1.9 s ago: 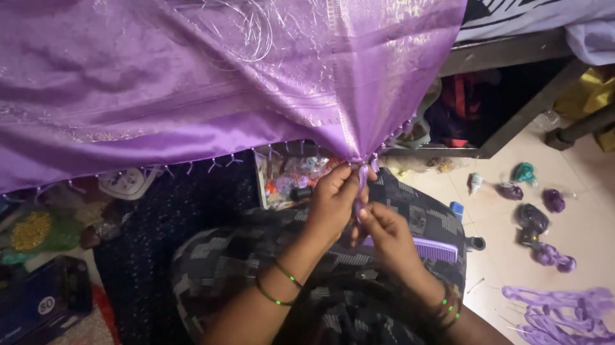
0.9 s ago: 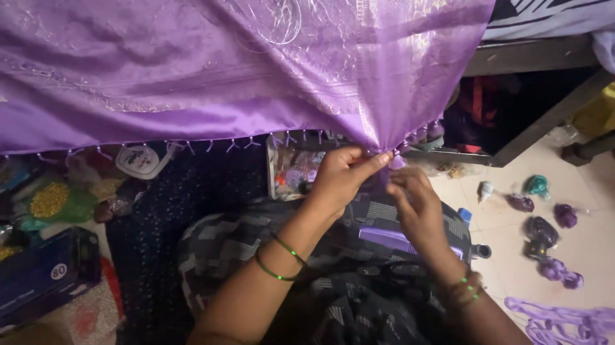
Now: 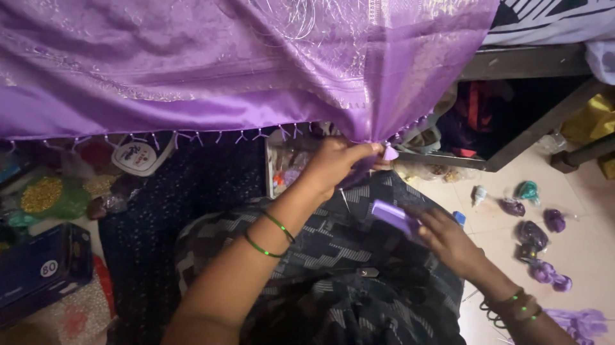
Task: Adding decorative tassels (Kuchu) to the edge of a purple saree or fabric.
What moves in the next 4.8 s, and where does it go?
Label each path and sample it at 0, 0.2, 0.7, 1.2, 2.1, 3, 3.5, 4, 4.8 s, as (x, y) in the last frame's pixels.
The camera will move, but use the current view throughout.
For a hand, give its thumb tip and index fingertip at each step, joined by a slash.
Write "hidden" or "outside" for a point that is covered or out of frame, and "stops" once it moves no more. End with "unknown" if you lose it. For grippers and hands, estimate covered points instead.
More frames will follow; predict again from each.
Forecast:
purple plastic comb: (407, 223) (431, 210) (430, 191) (436, 173) (436, 146) (376, 244) stops
purple tassel thread bundle: (362, 169) (361, 169) (366, 174) (366, 169) (361, 178) (374, 173) (387, 181) (374, 174) (371, 176)
left hand: (375, 146)/(382, 145) (369, 146)/(377, 150) (368, 148)/(380, 154) (371, 150)/(380, 158) (368, 149)/(376, 156) (381, 157)/(388, 162) (370, 166)/(379, 159) (376, 162)/(388, 168) (375, 162)/(379, 164)
right hand: (416, 232)/(409, 204) (428, 214)/(414, 194) (407, 193)/(395, 189) (403, 183)/(395, 183) (407, 168)/(402, 161) (376, 189)/(374, 168) (399, 203)/(388, 208) (376, 210)/(384, 199) (375, 185)/(377, 174)

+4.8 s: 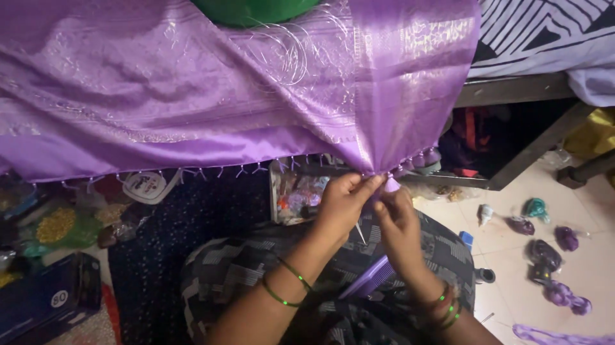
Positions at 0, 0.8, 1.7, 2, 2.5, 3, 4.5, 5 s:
purple plastic comb: (370, 277) (370, 277) (380, 279) (391, 228) (374, 212) (446, 207) (459, 268) (429, 196)
purple tassel thread bundle: (376, 195) (377, 194) (369, 194) (365, 194) (362, 197) (360, 195) (369, 198) (366, 211)
left hand: (379, 181)/(383, 182) (380, 175)/(386, 179) (380, 173)/(388, 177) (374, 168)/(383, 171) (372, 171)/(377, 172) (367, 172)/(375, 175) (372, 178)/(379, 184) (368, 174)/(375, 184)
right hand: (380, 203)/(382, 193) (386, 196)/(385, 195) (381, 283)/(380, 272) (426, 250)/(432, 248) (363, 245)/(366, 234) (452, 220)/(446, 210) (472, 256)/(453, 247) (405, 201)/(387, 183)

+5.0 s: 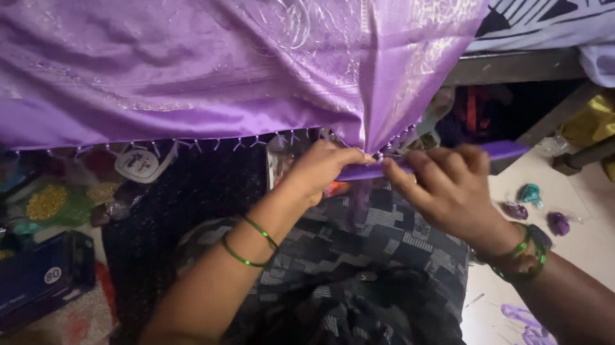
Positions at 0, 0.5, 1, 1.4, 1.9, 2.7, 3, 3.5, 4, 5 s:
purple tassel thread bundle: (360, 194) (359, 192) (361, 170) (364, 180) (367, 182) (367, 177) (365, 195) (361, 183) (369, 179) (370, 182)
thin silver thread strand: hidden hidden hidden hidden hidden hidden hidden hidden (360, 76) (331, 101)
left hand: (363, 155)/(370, 166) (367, 160)/(377, 168) (367, 166)/(376, 169) (363, 186)/(370, 184) (369, 175)/(370, 179) (367, 171)/(360, 154) (376, 177)/(383, 174) (374, 168)/(374, 167) (376, 167)/(373, 171) (378, 168)/(381, 169)
right hand: (401, 181)/(383, 162) (397, 187)/(389, 174) (378, 283)/(361, 267) (384, 167)/(371, 169) (373, 180)/(367, 170) (381, 166)/(369, 161) (381, 180)/(365, 176) (424, 164)/(412, 167) (364, 79)/(365, 77) (386, 149)/(386, 147)

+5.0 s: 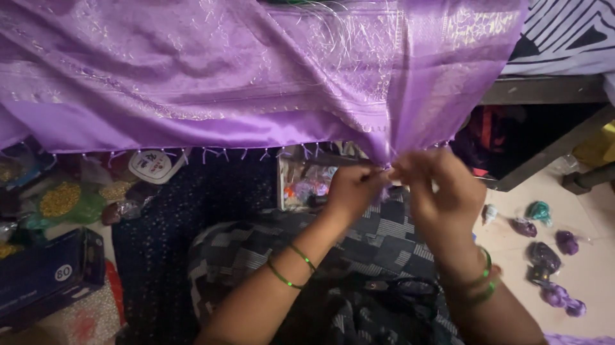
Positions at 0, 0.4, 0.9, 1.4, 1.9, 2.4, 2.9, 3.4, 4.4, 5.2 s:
purple tassel thread bundle: (384, 190) (386, 186) (377, 188) (387, 187) (389, 196) (389, 193) (366, 196) (364, 180) hidden (381, 178)
thin silver thread strand: (354, 110) (344, 129) (423, 177) (392, 189) (387, 213) (406, 177) (365, 166) (366, 159) hidden (386, 171)
left hand: (393, 176)/(396, 177) (387, 175)/(393, 175) (373, 167)/(381, 165) (394, 178)/(402, 180) (393, 175)/(402, 177) (395, 179)/(399, 181) (378, 177)/(382, 174) (371, 168)/(370, 162) (366, 177)/(369, 166) (375, 178)/(377, 171)
right hand: (407, 158)/(408, 156) (399, 216)/(398, 211) outside (405, 220)/(396, 195) (392, 224)/(403, 190) (427, 186)/(419, 174) (379, 170)/(364, 161) (372, 154)/(367, 143) (394, 176)/(367, 163) (400, 180)/(396, 166)

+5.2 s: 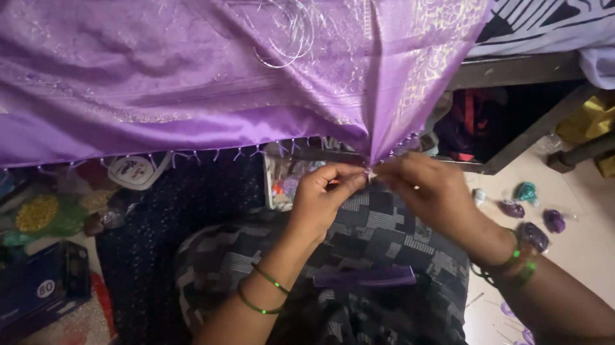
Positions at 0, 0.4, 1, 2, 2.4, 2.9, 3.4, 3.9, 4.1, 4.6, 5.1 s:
purple tassel thread bundle: (367, 180) (364, 187) hidden (361, 197) (365, 192) (366, 179) (362, 187) (361, 196) (366, 196) (376, 194) (373, 188)
thin silver thread strand: (371, 172) (366, 175) (361, 162) (363, 190) (368, 176) (368, 172) (372, 178) (365, 173) (368, 174) (376, 178) (376, 185)
left hand: (360, 180)/(362, 173) (357, 181)/(357, 172) (351, 165)/(348, 161) (346, 162)/(350, 172) (361, 184)/(356, 179) (369, 186)/(363, 184) (366, 185)/(368, 179) (366, 180)/(365, 179) (362, 178)/(357, 174) (372, 191)/(368, 188) (382, 206)/(380, 196)
right hand: (386, 182)/(381, 168) (396, 188)/(370, 175) (373, 162)/(366, 147) (379, 179)/(375, 177) (377, 179)/(375, 177) (374, 176)/(378, 175) (389, 188)/(385, 179) (375, 180)/(368, 171) (374, 180)/(367, 165) (390, 176)/(390, 172) (383, 189)/(380, 189)

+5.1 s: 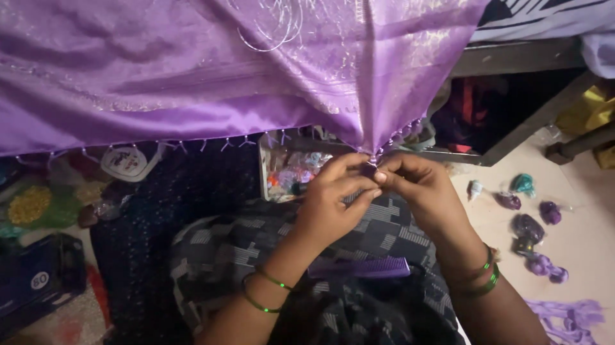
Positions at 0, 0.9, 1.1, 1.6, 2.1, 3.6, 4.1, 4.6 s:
thin silver thread strand: (374, 172) (364, 161) (365, 160) (376, 167) (368, 160) (382, 166) stops
left hand: (379, 192)/(377, 182) (348, 153)/(348, 156) (349, 152)/(346, 155) (373, 174)/(372, 167) (363, 163)/(364, 159) (363, 161)/(360, 160) stops
right hand: (381, 175)/(378, 176) (388, 172)/(372, 164) (390, 171)/(374, 163) (383, 193)/(383, 180) (373, 165)/(377, 135) (404, 170)/(406, 169) (403, 165)/(398, 147) (408, 164)/(409, 160)

